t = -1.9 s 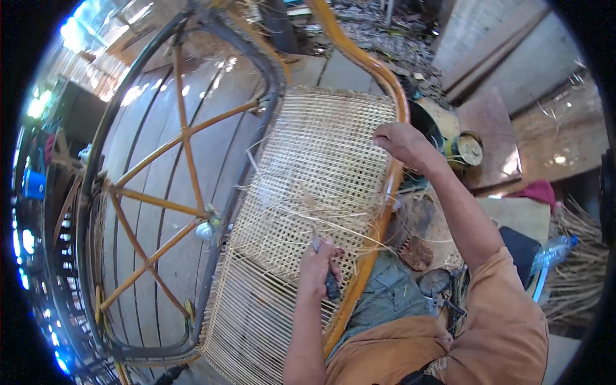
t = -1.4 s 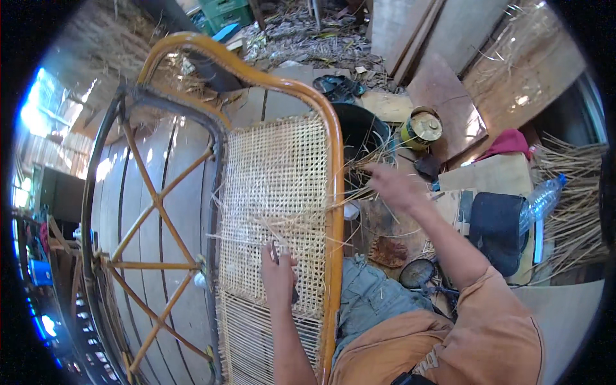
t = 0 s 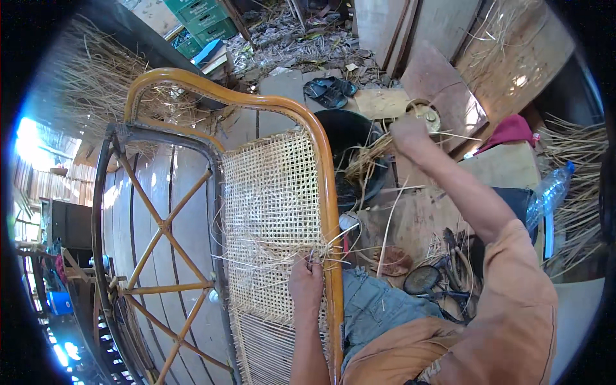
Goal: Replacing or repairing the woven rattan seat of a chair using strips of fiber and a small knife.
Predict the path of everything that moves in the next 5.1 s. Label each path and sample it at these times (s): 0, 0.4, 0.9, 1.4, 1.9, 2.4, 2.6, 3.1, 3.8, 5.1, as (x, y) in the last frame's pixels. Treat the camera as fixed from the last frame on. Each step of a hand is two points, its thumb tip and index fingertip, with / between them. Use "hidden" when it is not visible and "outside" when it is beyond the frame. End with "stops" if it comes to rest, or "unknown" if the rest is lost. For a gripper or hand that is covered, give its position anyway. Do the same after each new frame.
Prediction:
small knife with black handle: (310, 264) (308, 261) (308, 260) (308, 259) (306, 259) (308, 259) (307, 261) (309, 262) (286, 231) (311, 297)
bundle of tan rattan strips: (371, 156) (394, 142) (412, 145) (423, 145) (454, 139) (418, 181) (430, 183) stops
single long rattan strip: hidden hidden hidden hidden hidden hidden hidden (383, 183) (442, 165) (409, 201)
left hand: (315, 262)/(309, 257) (315, 259)/(310, 257) (314, 260)/(309, 256) (315, 257)/(308, 255) (314, 258)/(307, 256) (315, 259)/(310, 258) (315, 259)/(310, 258) (317, 260)/(312, 261) (291, 227)/(288, 231) (319, 296)/(316, 298)
right hand: (394, 137)/(395, 137) (435, 115)/(433, 113) (459, 120)/(453, 115) (472, 121)/(468, 118) (492, 119)/(490, 117) (441, 163)/(440, 164) (439, 158)/(436, 151) (360, 196)/(363, 189) (446, 131)/(445, 137) (430, 175)/(431, 179)

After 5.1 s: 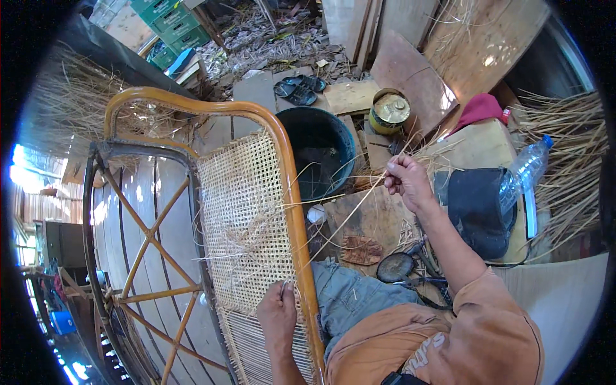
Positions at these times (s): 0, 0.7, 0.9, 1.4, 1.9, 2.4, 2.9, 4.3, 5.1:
small knife with black handle: (282, 291) (270, 300) (267, 302) (261, 307) (264, 302) (225, 259) (240, 232) hidden (243, 348)
single long rattan strip: (371, 191) (322, 263) (314, 250) (284, 229) hidden hidden hidden hidden hidden
loose tangle of thin pale rattan strands: (252, 234) (252, 234) (252, 234) (250, 236) (246, 208) (243, 213) (237, 214) (240, 219) (240, 219)
left hand: (289, 288)/(287, 291) (302, 294)/(307, 301) (310, 297)/(312, 305) (266, 305)/(266, 307) (266, 303)/(266, 303) (225, 265)/(225, 263) (242, 235)/(239, 234) (215, 327)/(212, 323) (243, 346)/(245, 346)
right hand: (390, 163)/(391, 167) (328, 263)/(329, 258) (310, 261)/(309, 264) (268, 227)/(268, 222) (280, 181)/(279, 178) (256, 197)/(252, 195) (260, 186)/(254, 188) (282, 258)/(279, 253) (320, 197)/(321, 193)

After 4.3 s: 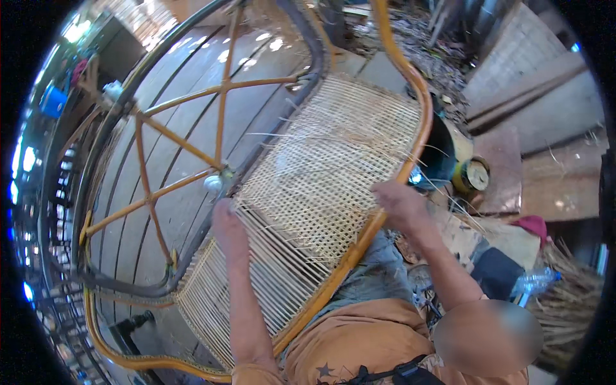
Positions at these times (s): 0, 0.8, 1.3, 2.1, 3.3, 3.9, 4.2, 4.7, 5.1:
small knife with black handle: hidden (241, 252) (280, 224) (340, 180) (339, 218) (283, 220) (273, 224) (262, 227) (265, 227)
single long rattan strip: hidden hidden hidden (397, 187) (365, 225) (386, 205) (383, 205) (379, 210) (383, 211)
left hand: (232, 210)/(230, 204) (245, 250)/(243, 251) (259, 171)/(255, 168) (347, 186)/(343, 176) (348, 225)/(341, 226) (288, 221)/(279, 225) (281, 226)/(273, 229) (270, 230)/(266, 237) (271, 231)/(268, 238)
right hand: (377, 198)/(374, 193) (429, 182)/(428, 180) (462, 129)/(460, 121) (391, 188)/(393, 185) (365, 228)/(364, 223) (385, 204)/(388, 203) (387, 203)/(389, 204) (384, 208)/(390, 207) (386, 208)/(396, 209)

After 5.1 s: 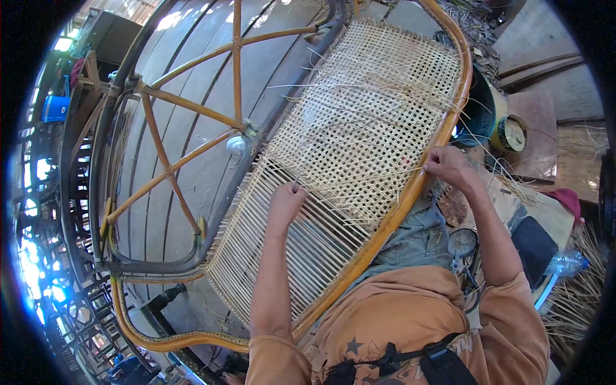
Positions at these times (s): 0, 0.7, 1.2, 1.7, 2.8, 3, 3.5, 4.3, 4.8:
small knife with black handle: (295, 188) (363, 178) (377, 173) (390, 168) (343, 159) (292, 162) (341, 159) (344, 162) (346, 168)
single long rattan strip: (424, 168) (562, 156) (418, 158) (413, 172) (413, 171) (386, 169) (409, 172) stops
left hand: (302, 191)/(299, 199) (369, 182)/(358, 192) (379, 177)/(363, 183) (379, 169)/(373, 172) (390, 168)/(373, 164) (366, 170)/(343, 170) (381, 166)/(378, 166) (383, 170)/(382, 169) (387, 176)/(381, 174)
right hand: (427, 165)/(437, 167) (504, 115)/(502, 106) (422, 153)/(419, 150) (420, 169)/(423, 171) (416, 167)/(424, 165) (402, 163)/(404, 156) (411, 176)/(415, 177) (412, 177)/(411, 174) (412, 176)/(411, 172)

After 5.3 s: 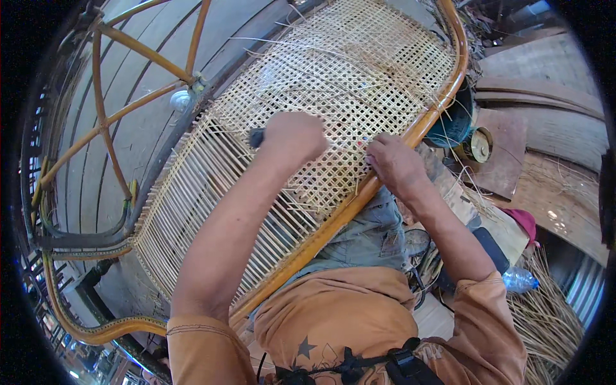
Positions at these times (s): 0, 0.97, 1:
small knife with black handle: (260, 138) (294, 134) (296, 134)
left hand: (323, 143)/(304, 141) (340, 149)/(336, 150) (341, 149)/(337, 151)

